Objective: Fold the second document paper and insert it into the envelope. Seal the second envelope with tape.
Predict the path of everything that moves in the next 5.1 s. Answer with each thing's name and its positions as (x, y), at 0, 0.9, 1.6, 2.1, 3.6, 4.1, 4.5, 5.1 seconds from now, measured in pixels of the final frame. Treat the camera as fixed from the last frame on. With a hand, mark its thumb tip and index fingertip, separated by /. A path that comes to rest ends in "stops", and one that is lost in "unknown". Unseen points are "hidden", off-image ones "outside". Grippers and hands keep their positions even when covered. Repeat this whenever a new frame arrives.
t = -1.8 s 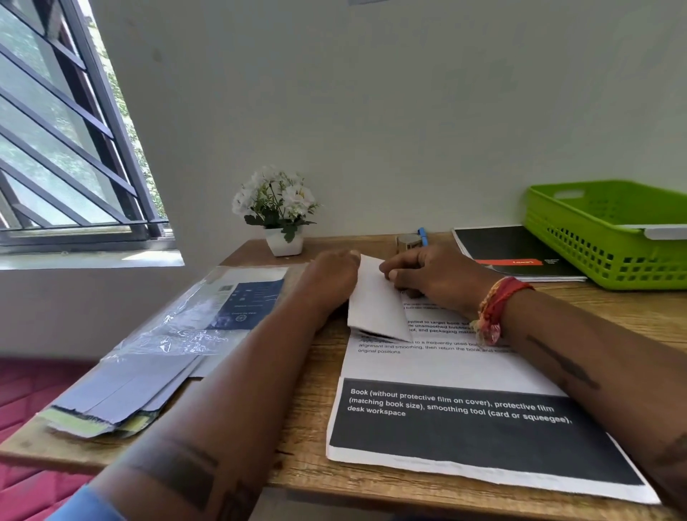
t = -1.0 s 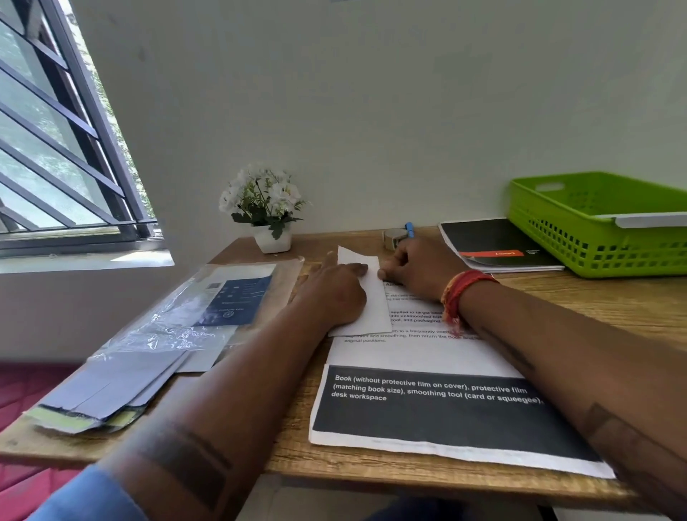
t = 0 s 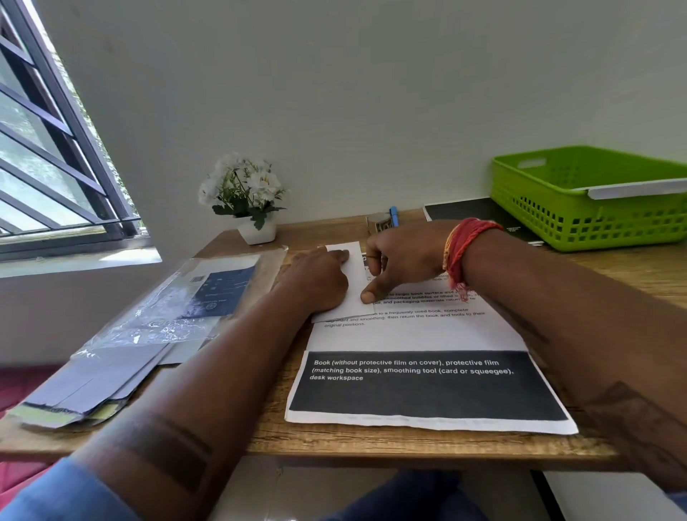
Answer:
folded white document: (351, 285) (351, 283) (351, 283) (347, 283) (308, 292) stops
long white envelope: (110, 360) (110, 360) (110, 360) (110, 360) (110, 360) (129, 343) (121, 346) (108, 323)
left hand: (332, 273)/(343, 248) (333, 273)/(344, 249) (335, 272)/(344, 251) (334, 273)/(344, 251) (185, 286)/(206, 279) (0, 453)/(66, 371) outside/(42, 383) (41, 390)/outside
right hand: (362, 300)/(375, 275) (393, 253)/(348, 255) (355, 258)/(355, 251) (361, 310)/(339, 255) (238, 311)/(242, 297) (11, 444)/(80, 421) (4, 451)/(54, 421) (5, 345)/(19, 345)

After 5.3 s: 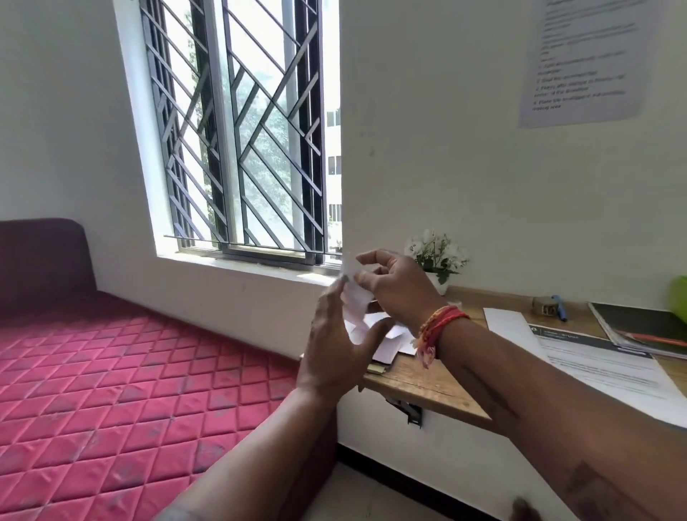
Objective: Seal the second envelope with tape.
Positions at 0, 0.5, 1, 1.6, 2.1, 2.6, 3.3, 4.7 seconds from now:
folded white document: (513, 331) (513, 331) (513, 331) (520, 351) (535, 314) (563, 301) (573, 303) (546, 314)
long white envelope: (356, 298) (386, 266) (420, 334) (416, 336) stops
left hand: (386, 318)/(342, 275) (414, 192)/(413, 182) (491, 330)/(506, 299) (535, 337)/(523, 326) (549, 344)/(529, 324) (548, 345)/(524, 326) (546, 344)/(520, 321) (544, 345)/(528, 304)
right hand: (355, 269)/(353, 263) (450, 193)/(460, 214) (526, 323)/(519, 324) (506, 309)/(508, 302) (531, 296)/(531, 286) (565, 297)/(553, 293) (570, 312)/(562, 296) (531, 324)/(531, 312)

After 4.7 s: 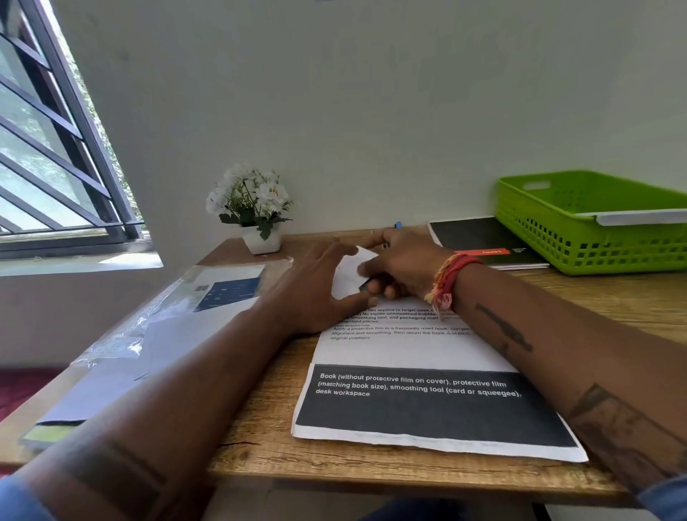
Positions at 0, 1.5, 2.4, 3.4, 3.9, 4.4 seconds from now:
long white envelope: (238, 317) (254, 308) (274, 307) (279, 318) (287, 290) (371, 183)
left hand: (375, 297)/(357, 246) (365, 280)/(369, 276) (370, 272)/(367, 271) (376, 271)/(357, 274) (360, 211)/(348, 210) (346, 135)/(352, 156)
right hand: (362, 271)/(361, 255) (377, 267)/(386, 276) (369, 285)/(389, 279) (378, 298)/(395, 288) (379, 236)/(383, 243) (363, 196)/(370, 150)

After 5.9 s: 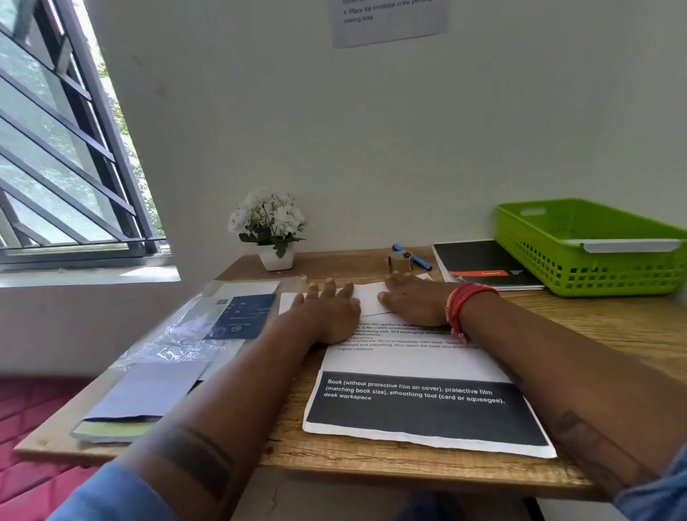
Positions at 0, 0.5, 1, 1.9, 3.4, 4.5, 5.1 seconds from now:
small roll of stamp tape: (399, 262) (395, 261) (389, 254) (394, 242) (390, 238) (388, 242) (394, 242)
left hand: (357, 299)/(350, 281) (378, 262)/(375, 265) (378, 250)/(378, 255) (380, 251)/(394, 244) (397, 245)/(394, 248) (396, 249)/(397, 249) (396, 251)/(397, 248)
right hand: (379, 292)/(387, 277) (400, 265)/(402, 250) (396, 257)/(396, 258) (398, 253)/(395, 254) (401, 244)/(394, 234) (397, 241)/(393, 238) (409, 231)/(410, 230)

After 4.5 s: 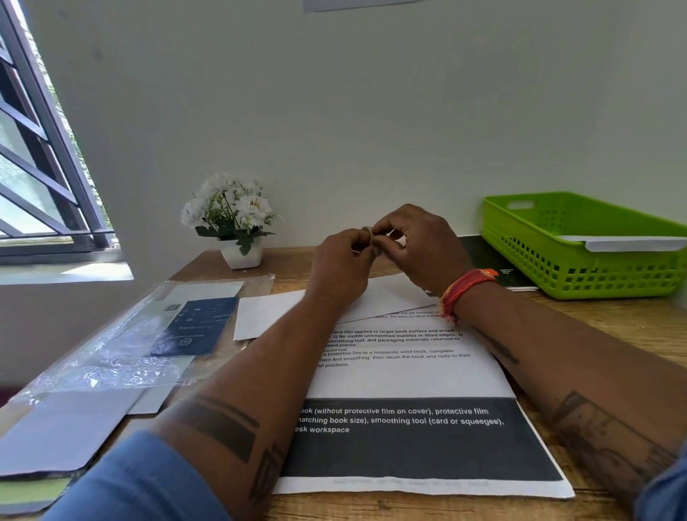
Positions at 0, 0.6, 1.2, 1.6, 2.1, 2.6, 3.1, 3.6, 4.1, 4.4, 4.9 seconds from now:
small roll of stamp tape: (367, 238) (375, 238) (362, 260) hidden hidden hidden hidden hidden hidden hidden hidden
small stamp sticker: hidden hidden (401, 232) (384, 238) (378, 247) (384, 252) (401, 276) (397, 279) stops
left hand: (377, 246)/(377, 246) (377, 248)/(377, 244) (357, 258)/(359, 263) (373, 230)/(375, 256) (371, 237)/(374, 246) (390, 258)/(381, 247) (385, 283)/(391, 274) (384, 283)/(387, 270) (380, 278)/(392, 278) stops
right hand: (377, 237)/(374, 234) (392, 225)/(392, 224) (409, 228)/(412, 230) (395, 235)/(394, 235) (386, 233)/(389, 234) (384, 242)/(386, 241) (400, 269)/(405, 268) (396, 270)/(404, 271) (396, 272)/(411, 270) (402, 280)/(409, 272) (402, 270)/(421, 263)

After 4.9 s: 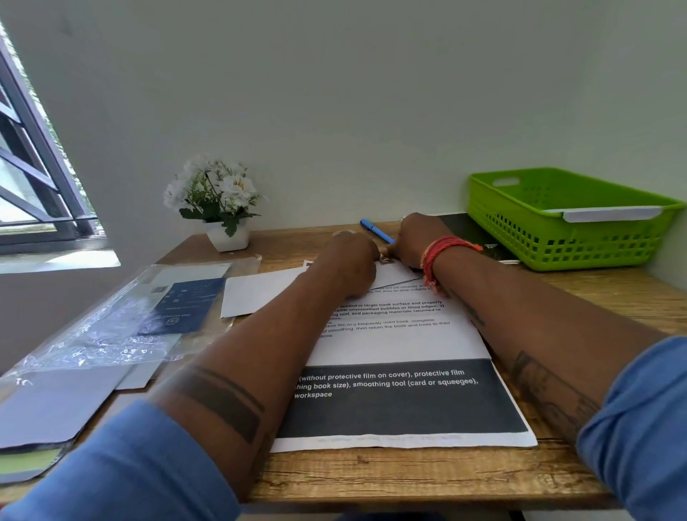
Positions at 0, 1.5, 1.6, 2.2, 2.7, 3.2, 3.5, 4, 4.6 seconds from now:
long white envelope: (320, 283) (320, 283) (320, 283) (320, 283) (315, 285) (312, 230) (368, 183) (392, 185) (414, 177)
small stamp sticker: (385, 259) (380, 258) (382, 259) (382, 258) (381, 257) (395, 209) (438, 189) (450, 191) (454, 155)
left hand: (364, 253)/(373, 255) (361, 252)/(368, 248) (363, 254)/(376, 248) (361, 255)/(377, 251) (363, 257)/(347, 251) (338, 212)/(337, 195) (295, 211)/(270, 205) (300, 200)/(309, 218) (338, 224)/(347, 223)
right hand: (387, 247)/(407, 241) (377, 254)/(407, 256) (378, 253)/(405, 253) (390, 245)/(405, 238) (375, 253)/(398, 243) (390, 213)/(402, 216) (434, 194)/(439, 193) (456, 207)/(454, 189) (421, 201)/(424, 199)

